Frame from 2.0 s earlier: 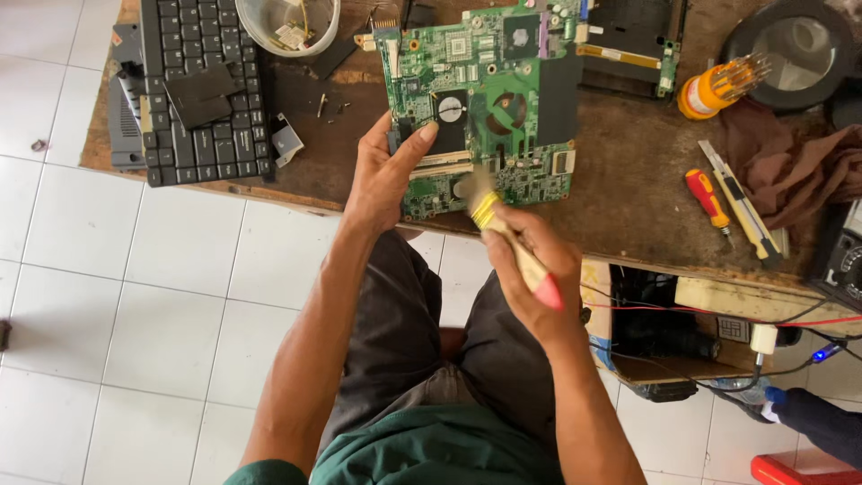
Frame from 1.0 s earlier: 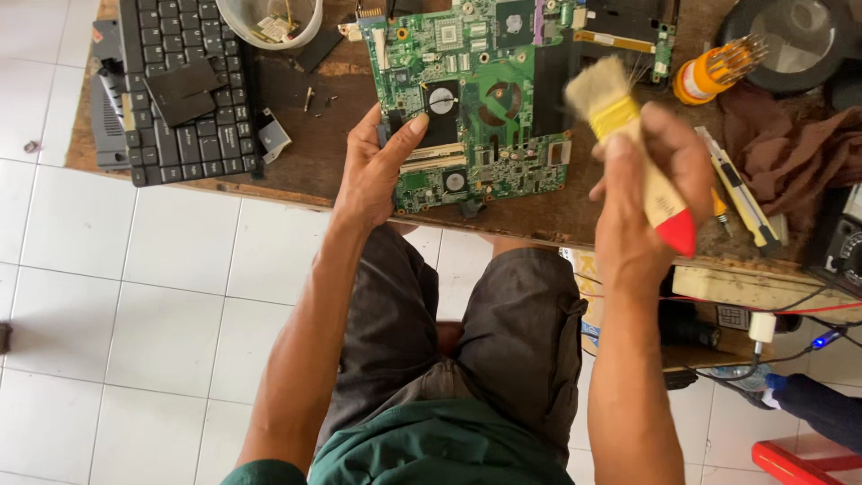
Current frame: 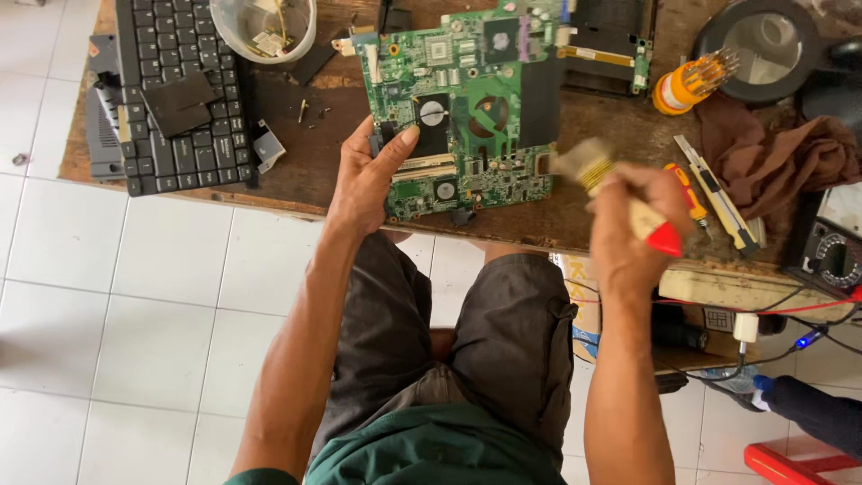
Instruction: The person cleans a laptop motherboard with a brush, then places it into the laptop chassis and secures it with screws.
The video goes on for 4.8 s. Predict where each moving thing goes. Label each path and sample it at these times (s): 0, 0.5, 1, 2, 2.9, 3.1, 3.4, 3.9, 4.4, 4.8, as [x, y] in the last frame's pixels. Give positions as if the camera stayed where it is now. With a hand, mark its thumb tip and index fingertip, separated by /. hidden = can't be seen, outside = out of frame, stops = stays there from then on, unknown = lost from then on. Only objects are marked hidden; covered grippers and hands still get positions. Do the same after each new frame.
green laptop motherboard: [466, 116] [474, 124] [470, 114] [466, 123] [494, 148] [516, 145] [536, 101] [437, 69] [448, 75] [448, 79]
wooden paintbrush with red tip: [620, 198] [685, 98] [528, 144] [620, 171] [632, 175] [679, 153] [692, 118] [618, 157] [556, 168] [526, 192]
left hand: [409, 132]/[401, 104] [419, 142]/[390, 104] [418, 135]/[419, 108] [416, 136]/[414, 111] [357, 103]/[361, 49] [327, 88]/[358, 19] [444, 125]/[445, 97] [377, 96]/[356, 77] [395, 102]/[360, 110] [394, 102]/[356, 115]
right hand: [611, 175]/[615, 164] [669, 72]/[689, 57] [498, 144]/[493, 131] [596, 166]/[606, 141] [626, 214]/[620, 173] [630, 163]/[654, 146] [658, 103]/[670, 97] [614, 151]/[632, 121] [547, 163]/[552, 146] [511, 195]/[514, 180]

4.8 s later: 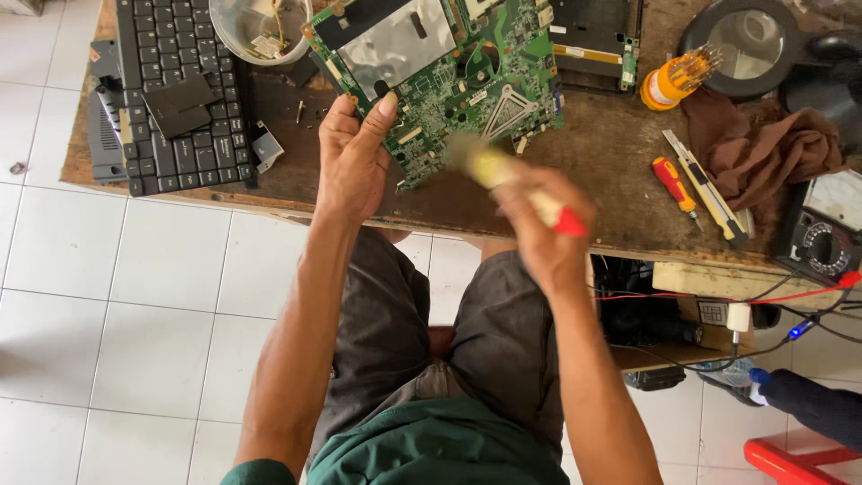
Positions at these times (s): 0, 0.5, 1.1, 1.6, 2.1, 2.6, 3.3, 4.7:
green laptop motherboard: [440, 78] [447, 74] [493, 86] [532, 72] [525, 127] [528, 131] [522, 127] [517, 104]
wooden paintbrush with red tip: [519, 186] [581, 173] [635, 155] [692, 85] [692, 79] [504, 194] [600, 180] [471, 243]
left hand: [389, 102]/[352, 115] [382, 114]/[378, 105] [401, 131]/[396, 131] [394, 85]/[340, 5] [456, 89]/[464, 57] [455, 100]/[465, 60] [465, 130]/[467, 65] [452, 83]/[448, 17]
right hand: [504, 190]/[507, 174] [573, 168]/[583, 154] [635, 135]/[630, 112] [685, 78]/[691, 90] [670, 92]/[687, 54] [486, 229]/[474, 216] [604, 189]/[616, 148] [458, 237]/[452, 232]

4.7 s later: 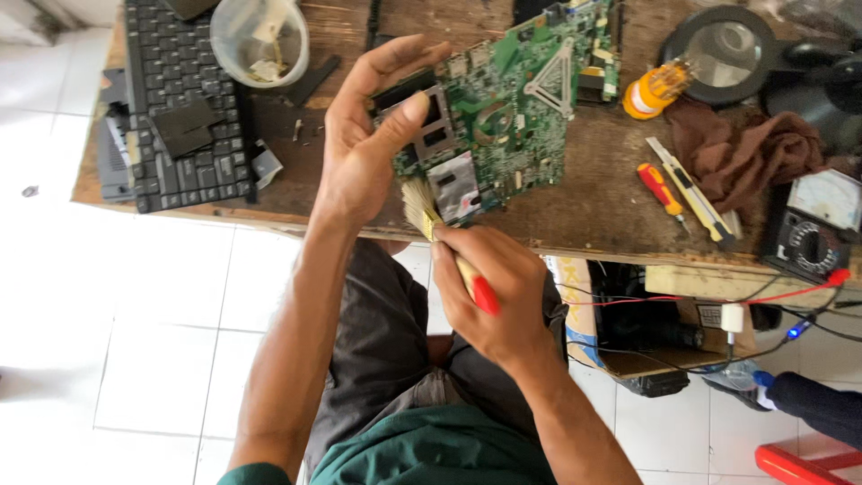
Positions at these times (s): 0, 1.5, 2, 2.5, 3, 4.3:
green laptop motherboard: [488, 119] [468, 104] [470, 156] [459, 178] [460, 173] [453, 170]
wooden paintbrush with red tip: [451, 249] [595, 223] [565, 183] [597, 146] [407, 242] [428, 151]
left hand: [426, 101]/[421, 42] [407, 91]/[398, 43] [368, 182]/[370, 109] [404, 162]/[380, 161] [402, 161]/[399, 170] [365, 140]/[386, 178]
right hand: [439, 243]/[434, 239] [597, 222]/[590, 209] [563, 178]/[572, 162] [584, 158]/[595, 129] [394, 253]/[397, 233] [436, 174]/[445, 148]

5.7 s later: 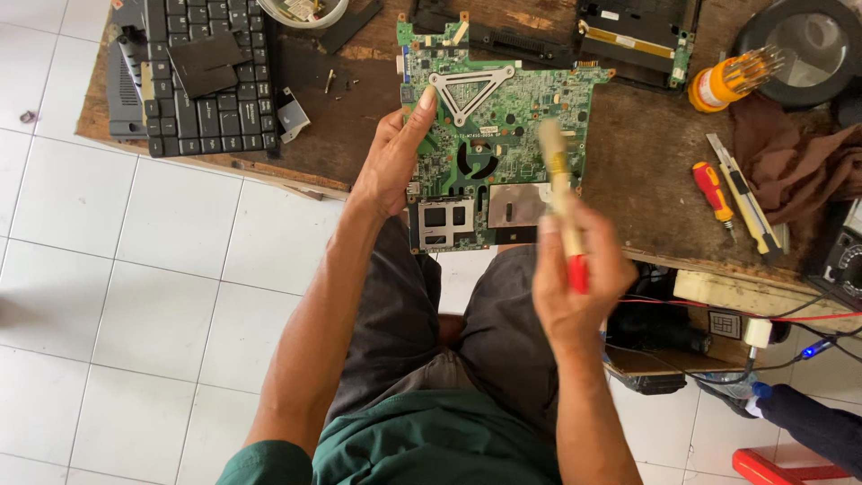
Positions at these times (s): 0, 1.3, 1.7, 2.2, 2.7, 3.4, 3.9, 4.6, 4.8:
green laptop motherboard: [496, 148] [518, 121] [537, 91] [531, 104] [526, 110] [527, 105] [531, 98] [536, 85] [539, 82]
wooden paintbrush with red tip: [564, 205] [646, 123] stops
left hand: [431, 101]/[438, 92] [429, 92]/[439, 73] [466, 123]/[440, 75] [464, 118]/[445, 101] [459, 119]/[452, 95] [453, 120]/[439, 98] [460, 112]/[449, 114] [455, 112]/[432, 124] [447, 104]/[426, 132]
right hand: [550, 221]/[567, 210] [606, 153]/[597, 157] [621, 128]/[615, 141] [607, 131]/[608, 120] [606, 130]/[606, 123] [604, 138]/[611, 117] [602, 138]/[608, 120] [621, 132]/[610, 115] [612, 127]/[607, 128]

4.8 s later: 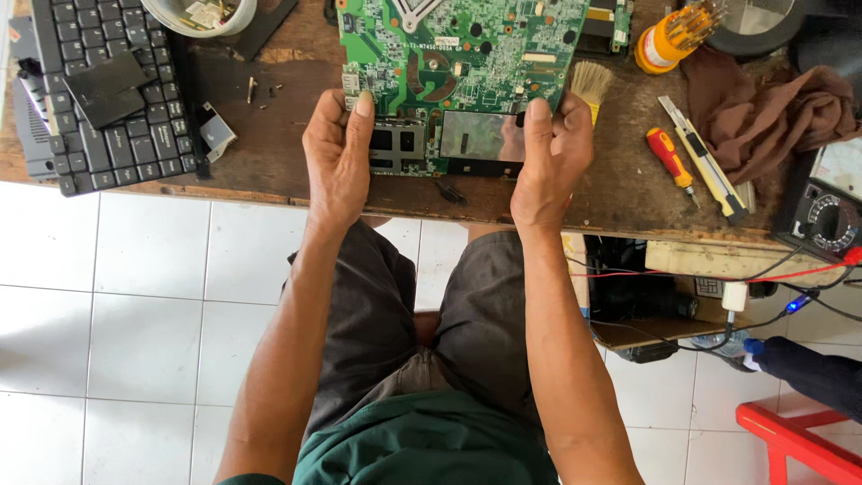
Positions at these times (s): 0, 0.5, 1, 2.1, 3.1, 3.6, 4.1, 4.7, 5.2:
green laptop motherboard: [458, 67] [458, 67] [461, 66] [457, 70] [458, 70] [456, 72] [447, 73] [426, 58] [425, 57]
left hand: [364, 102]/[350, 134] [353, 100]/[373, 121] [345, 103]/[371, 125] [353, 109]/[363, 124] [375, 119]/[369, 95] [361, 116]/[361, 83] [358, 111]/[356, 76] [345, 105]/[324, 72] [344, 103]/[329, 76]
right hand: [540, 106]/[541, 107] [532, 106]/[540, 102] [527, 105]/[534, 101] [534, 111]/[541, 102] [532, 111]/[542, 102] [534, 109]/[542, 110] [527, 108]/[527, 98] [520, 110]/[523, 88] [522, 110]/[531, 79]

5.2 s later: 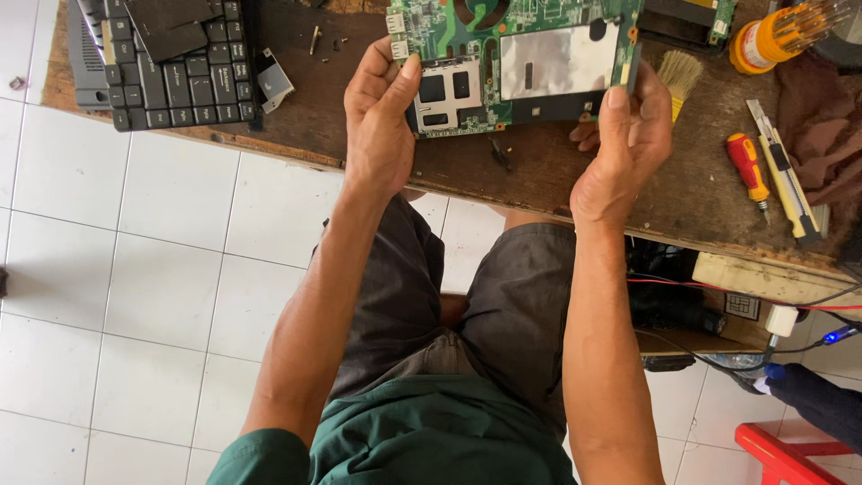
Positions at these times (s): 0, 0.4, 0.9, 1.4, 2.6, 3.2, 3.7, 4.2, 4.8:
green laptop motherboard: [512, 24] [530, 5] [530, 13] [530, 40] [521, 49] [521, 50] [530, 51] stops
left hand: [413, 66]/[398, 35] [458, 76]/[448, 44] [489, 94]/[474, 39] [394, 37]/[400, 59] [419, 71]/[398, 42] [412, 80]/[396, 43] [419, 83]/[407, 48] stops
right hand: [617, 96]/[626, 62] [556, 113]/[554, 126] [582, 111]/[596, 96] [611, 114]/[633, 92] [584, 113]/[645, 57] [587, 112]/[649, 66] [595, 115]/[658, 67] stops

